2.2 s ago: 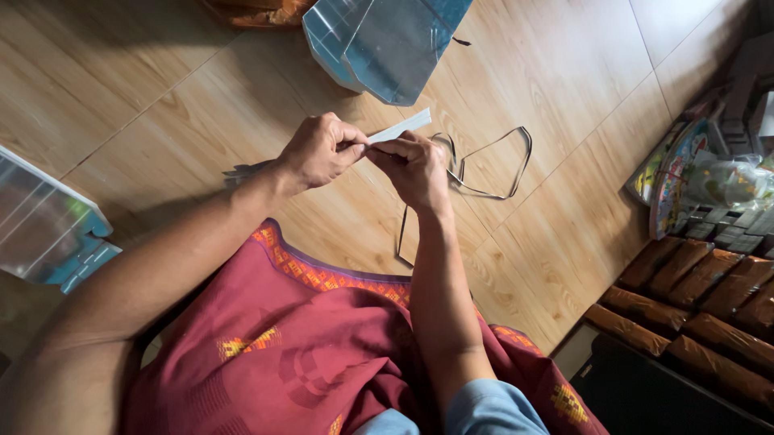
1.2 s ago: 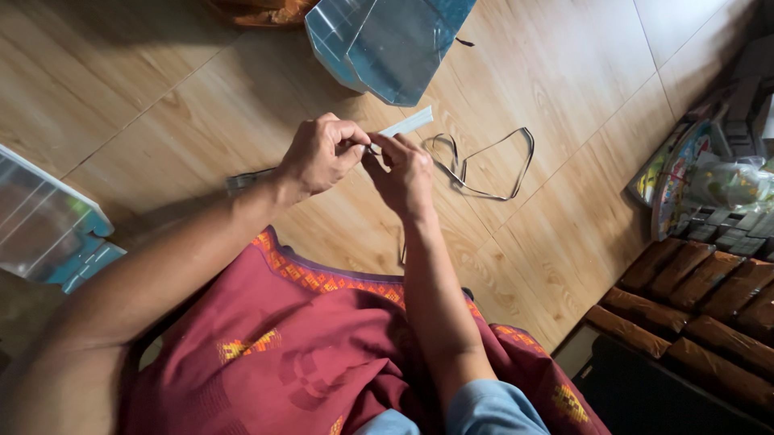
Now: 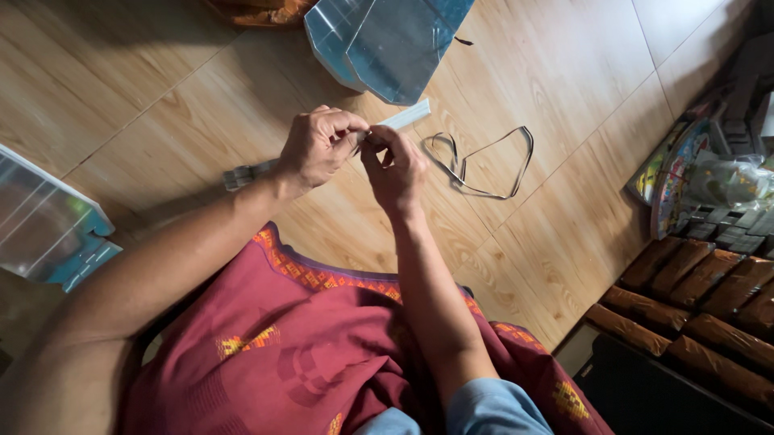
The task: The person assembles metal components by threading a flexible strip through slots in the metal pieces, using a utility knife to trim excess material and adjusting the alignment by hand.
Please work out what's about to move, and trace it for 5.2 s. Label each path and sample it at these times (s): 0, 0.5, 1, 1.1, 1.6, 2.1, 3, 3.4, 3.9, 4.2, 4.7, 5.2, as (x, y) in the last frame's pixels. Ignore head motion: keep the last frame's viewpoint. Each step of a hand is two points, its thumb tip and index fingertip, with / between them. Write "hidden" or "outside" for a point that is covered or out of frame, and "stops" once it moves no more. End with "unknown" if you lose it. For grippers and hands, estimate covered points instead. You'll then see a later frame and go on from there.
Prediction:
bundle of shiny blue flat box blanks: (336, 144) (337, 143) (348, 148) (348, 149) (344, 148) (339, 153) (340, 150) (344, 148) (347, 136) (350, 134) (349, 139) (347, 144)
thin black tying strip: (368, 137) (396, 211) (399, 210) (400, 210) (396, 203) (387, 199) (385, 192) (388, 189) (391, 180) (373, 131) (401, 205) (378, 133)
left hand: (360, 133)/(367, 127) (355, 120)/(357, 122) (358, 128)/(361, 125) (355, 138)/(361, 132) (360, 140)/(359, 138) (363, 141)/(359, 144) (363, 144)/(366, 135) (367, 148)/(370, 139) (369, 129)/(371, 118) (371, 136)/(370, 110) (371, 137)/(366, 121) (371, 128)/(373, 129)
right hand: (364, 143)/(373, 128) (372, 146)/(380, 143) (378, 153)/(382, 145) (378, 153)/(382, 145) (381, 151)/(385, 149) (376, 148)/(388, 148) (380, 152)/(390, 145) (379, 153)/(392, 145) (402, 157)/(404, 147) (373, 144)/(379, 127) (372, 143)/(373, 134) (374, 139)/(373, 139)

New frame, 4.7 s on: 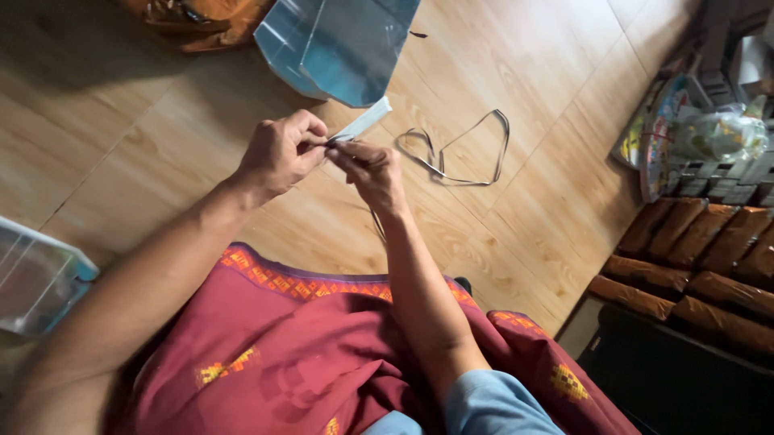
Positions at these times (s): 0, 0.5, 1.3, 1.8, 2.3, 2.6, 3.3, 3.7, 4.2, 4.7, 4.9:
thin black tying strip: (371, 210) (336, 143) (331, 146) (340, 142) (342, 140) (344, 141) (369, 217) (375, 224) (334, 149) (333, 149) (333, 201)
left hand: (329, 149)/(322, 134) (326, 140)/(330, 140) (329, 155)/(328, 146) (324, 152)/(323, 146) (329, 154)/(330, 148) (330, 156)/(325, 149) (334, 148)/(324, 130) (334, 146)/(333, 126) (327, 152)/(326, 129) stops
right hand: (332, 154)/(332, 145) (334, 150)/(333, 150) (333, 151)/(336, 152) (341, 145)/(350, 156) (346, 143)/(355, 155) (348, 144)/(358, 156) (336, 160)/(338, 159) (340, 160)/(337, 151) (340, 148)/(342, 143) (333, 151)/(339, 150) (335, 151)/(334, 154)

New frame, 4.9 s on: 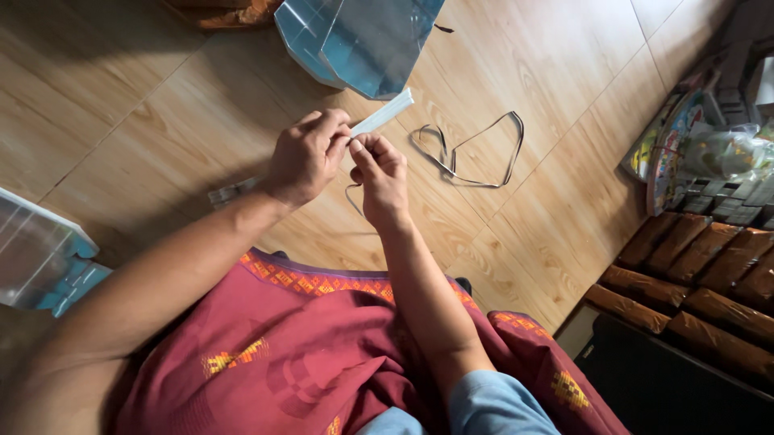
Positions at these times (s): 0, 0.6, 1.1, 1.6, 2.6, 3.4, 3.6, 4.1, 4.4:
bundle of shiny blue flat box blanks: (318, 147) (318, 147) (318, 148) (318, 151) (321, 173) (321, 174) (326, 172) (326, 166) (315, 164)
thin black tying strip: (348, 193) (346, 192) (351, 197) (362, 205) (379, 176) (372, 168) (381, 168) hidden hidden
left hand: (346, 136)/(345, 125) (345, 149)/(349, 136) (354, 150)/(347, 146) (340, 142)/(333, 143) (365, 150)/(365, 145) (364, 160)/(362, 152) (363, 166)/(364, 147) (369, 179)/(367, 180) (360, 164)/(358, 158)
right hand: (354, 143)/(352, 146) (362, 142)/(358, 142) (363, 140)/(356, 144) (368, 147)/(365, 149) (389, 106)/(385, 135) (390, 103)/(382, 130) (358, 68)/(377, 62) outside outside

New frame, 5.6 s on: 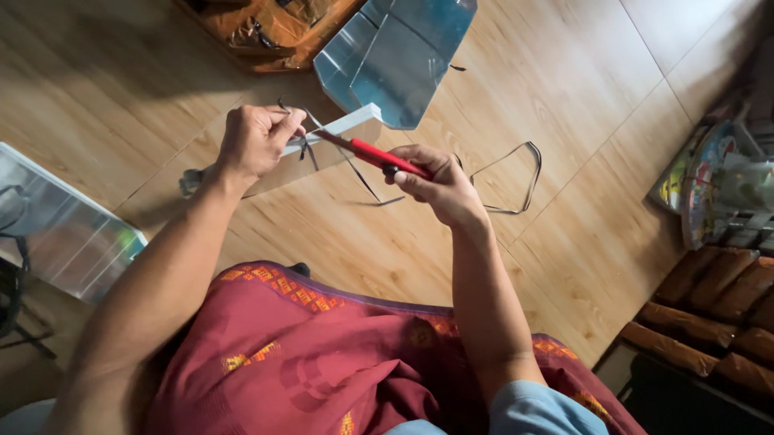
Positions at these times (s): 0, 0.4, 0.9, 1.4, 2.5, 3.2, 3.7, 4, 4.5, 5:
bundle of shiny blue flat box blanks: (290, 155) (282, 156) (281, 150) (280, 155) (318, 174) (485, 47) (401, 42) (404, 35) (215, 56) (215, 56)
thin black tying strip: (339, 149) (321, 127) (302, 124) (309, 142) (362, 162) (286, 115) (282, 124) (287, 131) (272, 139) (261, 144)
red utility knife: (375, 156) (352, 166) (345, 159) (350, 140) hidden (356, 215) stops
left hand: (301, 113)/(300, 125) (305, 116)/(303, 114) (303, 122)/(304, 113) (307, 131)/(309, 115) (343, 141)/(340, 133) (275, 69)/(292, 100) (281, 86)/(293, 114) (282, 92)/(295, 118) (228, 83)/(244, 107) (34, 91)/(14, 108)
right hand: (396, 175)/(389, 160) (363, 187)/(356, 164) (358, 181)/(353, 161) (360, 162)/(356, 142) (385, 186)/(390, 144) (486, 139)/(477, 129) (407, 122)/(422, 129) (411, 104)/(410, 103) (350, 152)/(352, 164) (319, 166)/(328, 152)

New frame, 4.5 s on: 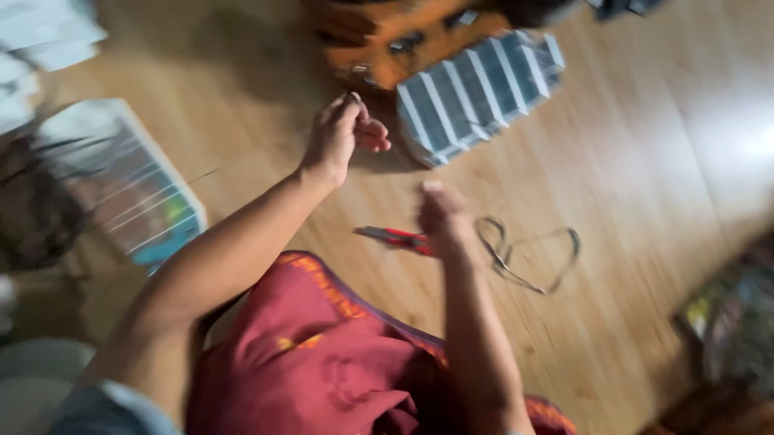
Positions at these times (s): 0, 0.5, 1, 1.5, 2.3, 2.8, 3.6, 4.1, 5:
thin black tying strip: (368, 152) (349, 153) hidden hidden (390, 175) (401, 194) (403, 200) (405, 190) (407, 168)
red utility knife: (402, 239) (402, 239) (402, 239) (402, 239) (402, 239) (501, 262) (538, 263) stops
bundle of shiny blue flat box blanks: hidden hidden outside outside (270, 93) (278, 122) (335, 163) (407, 220) (402, 180)
left hand: (355, 97)/(360, 119) (188, 58)/(167, 66) outside outside (236, 69)/(229, 48) (279, 92)/(274, 90) (321, 183)/(305, 177) (391, 224)/(405, 213) (399, 192)/(407, 177)
right hand: (430, 183)/(427, 193) (392, 187)/(404, 177) outside outside (407, 194)/(410, 174) (465, 266)/(464, 244) (404, 201)/(402, 196) (400, 227)/(403, 206) (416, 211)/(416, 212)

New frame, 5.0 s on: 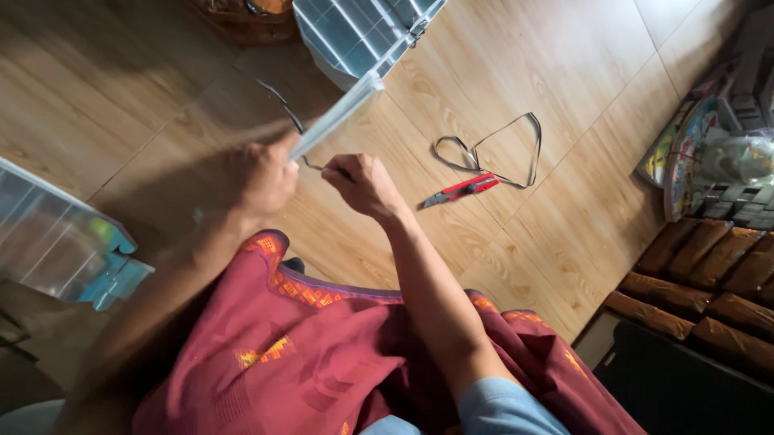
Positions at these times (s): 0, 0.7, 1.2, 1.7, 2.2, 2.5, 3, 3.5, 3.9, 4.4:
thin black tying strip: (300, 130) (330, 126) (353, 122) (360, 120) (352, 124) (355, 124) (361, 130) (358, 129) (356, 136) (355, 126)
bundle of shiny blue flat box blanks: (296, 147) (329, 141) (327, 137) (326, 137) (324, 135) (327, 136) (329, 137) stops
left hand: (297, 161)/(301, 142) (353, 139)/(359, 122) (353, 124)/(354, 119) (355, 124)/(352, 115) (354, 137)/(353, 131) (358, 141)/(354, 135) (361, 139)/(361, 133) (362, 139)/(361, 132) (360, 120)/(352, 131) (349, 141)/(345, 90)
right hand: (326, 175)/(329, 174) (350, 154)/(349, 150) (354, 144)/(356, 138) (360, 137)/(364, 130) (357, 135)/(355, 126) (357, 137)/(357, 120) (370, 131)/(368, 128) (353, 150)/(355, 123) (356, 148)/(361, 137) (358, 151)/(356, 139)

